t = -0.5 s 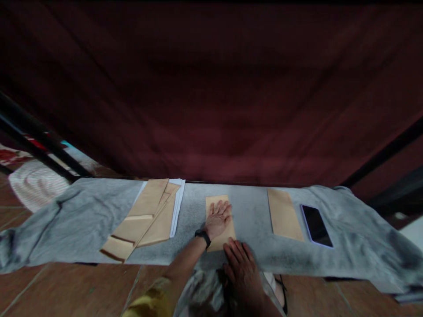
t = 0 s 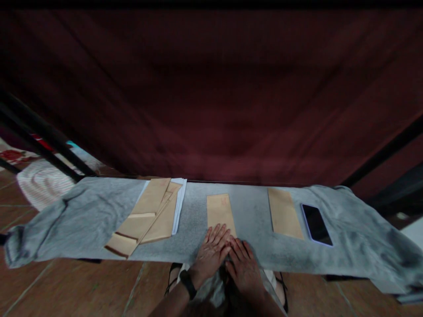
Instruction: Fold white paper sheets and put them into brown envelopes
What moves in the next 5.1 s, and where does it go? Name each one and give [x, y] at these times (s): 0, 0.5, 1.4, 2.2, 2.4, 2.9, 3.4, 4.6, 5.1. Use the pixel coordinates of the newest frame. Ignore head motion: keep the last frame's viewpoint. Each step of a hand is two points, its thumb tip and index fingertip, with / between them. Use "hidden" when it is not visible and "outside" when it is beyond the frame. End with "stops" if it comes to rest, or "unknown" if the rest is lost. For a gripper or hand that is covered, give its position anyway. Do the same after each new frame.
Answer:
brown paper envelope: [221, 219] [221, 220] [222, 219] [228, 223] [225, 223] [225, 223] [225, 222] [226, 221] [245, 218]
left hand: [227, 248]/[231, 233] [214, 247]/[214, 231] [219, 238]/[216, 223] [219, 240]/[218, 225] [215, 242]/[218, 228] [234, 214]/[232, 203] [237, 222]/[237, 209] [220, 241]/[215, 233] [240, 246]/[232, 233]
right hand: [228, 261]/[225, 247] [232, 261]/[231, 243] [232, 254]/[231, 238] [235, 249]/[230, 254] [235, 258]/[231, 241] [235, 262]/[231, 244] [235, 262]/[231, 243] [237, 258]/[234, 240] unknown

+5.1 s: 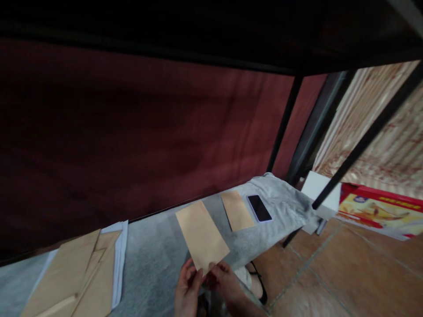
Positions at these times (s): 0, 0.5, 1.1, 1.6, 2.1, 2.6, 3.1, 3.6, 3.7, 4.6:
brown paper envelope: [202, 235] [236, 207] [240, 212] stops
white paper sheet: hidden hidden hidden [116, 266] [117, 259] [112, 258] [148, 279] [190, 255] [192, 252] [189, 245]

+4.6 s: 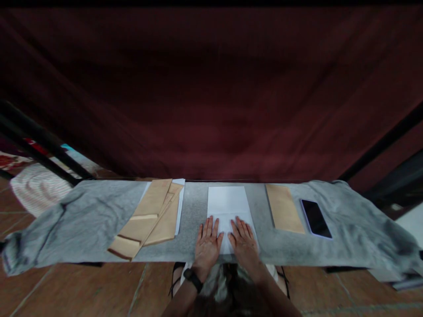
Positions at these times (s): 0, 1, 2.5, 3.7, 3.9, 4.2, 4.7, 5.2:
white paper sheet: [229, 217] [226, 217] [229, 218] [228, 216] [228, 216] [228, 216] [229, 219] [228, 225]
left hand: [220, 235]/[218, 220] [220, 198]/[216, 189] [230, 230]/[228, 215] [231, 252]/[230, 233] [226, 253]/[227, 235] [217, 257]/[225, 239] [213, 249]/[221, 246] [209, 250]/[207, 232]
right hand: [232, 236]/[232, 223] [241, 237]/[244, 221] [239, 209]/[243, 198] [243, 238]/[249, 223] [243, 238]/[249, 222] [243, 238]/[248, 223] [258, 239]/[249, 228] [256, 242]/[250, 240]

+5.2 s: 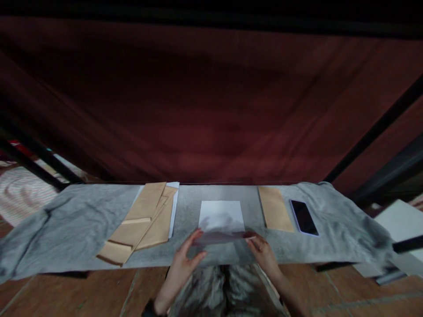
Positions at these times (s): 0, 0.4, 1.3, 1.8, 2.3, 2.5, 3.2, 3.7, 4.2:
white paper sheet: [222, 226] [225, 217] [221, 221] stops
left hand: [202, 251]/[201, 234] [202, 228]/[203, 221] [202, 232]/[204, 223] [219, 226]/[217, 213] [213, 226]/[213, 214] [214, 226]/[212, 214] [229, 220]/[225, 210] [212, 222]/[206, 211] [211, 223]/[207, 211]
right hand: [248, 242]/[243, 241] [247, 225]/[244, 228] [233, 230]/[229, 218] [231, 234]/[231, 221] [217, 222]/[217, 211] [223, 222]/[224, 211] [234, 226]/[235, 213] [232, 224]/[234, 212] [226, 234]/[221, 223]

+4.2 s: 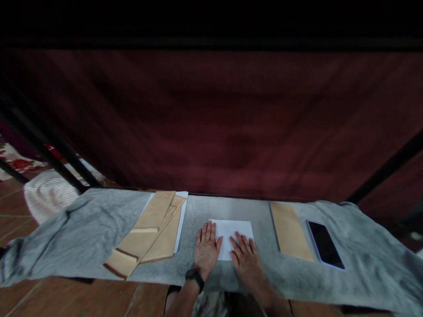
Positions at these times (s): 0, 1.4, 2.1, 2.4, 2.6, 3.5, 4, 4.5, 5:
white paper sheet: [231, 240] [230, 239] [230, 247] [232, 248] [231, 248] [230, 248] [231, 248] [228, 248] [239, 226]
left hand: [219, 239]/[215, 226] [228, 222]/[229, 222] [224, 269]/[232, 262] [228, 265]/[231, 255] [230, 248]/[229, 235] [219, 243]/[215, 229] [215, 239]/[209, 229] [214, 241]/[212, 242] [208, 230]/[213, 224]
right hand: [235, 255]/[230, 241] [239, 271]/[235, 253] [261, 255]/[257, 241] [232, 249]/[230, 236] [233, 253]/[231, 238] [240, 244]/[243, 231] [243, 245]/[248, 231] [245, 249]/[245, 234] [254, 242]/[246, 230]

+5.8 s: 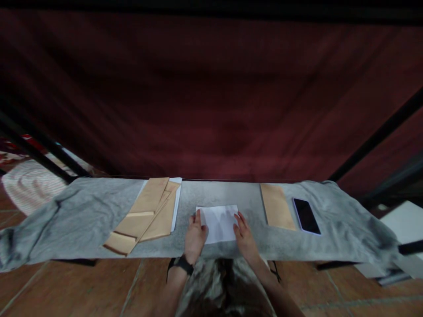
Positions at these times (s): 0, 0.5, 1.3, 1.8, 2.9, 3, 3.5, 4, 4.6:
left hand: [201, 226]/[198, 210] [218, 224]/[215, 213] [215, 225]/[213, 212] [225, 221]/[223, 210] [216, 230]/[213, 216] [214, 231]/[213, 217] [214, 230]/[213, 216] [217, 231]/[216, 217] [219, 219]/[219, 208]
right hand: [237, 227]/[234, 216] [229, 230]/[228, 218] [228, 219]/[230, 208] [232, 221]/[232, 209] [226, 220]/[228, 209] [219, 222]/[219, 211] [220, 223]/[221, 212] [230, 231]/[230, 218] [225, 247]/[219, 235]

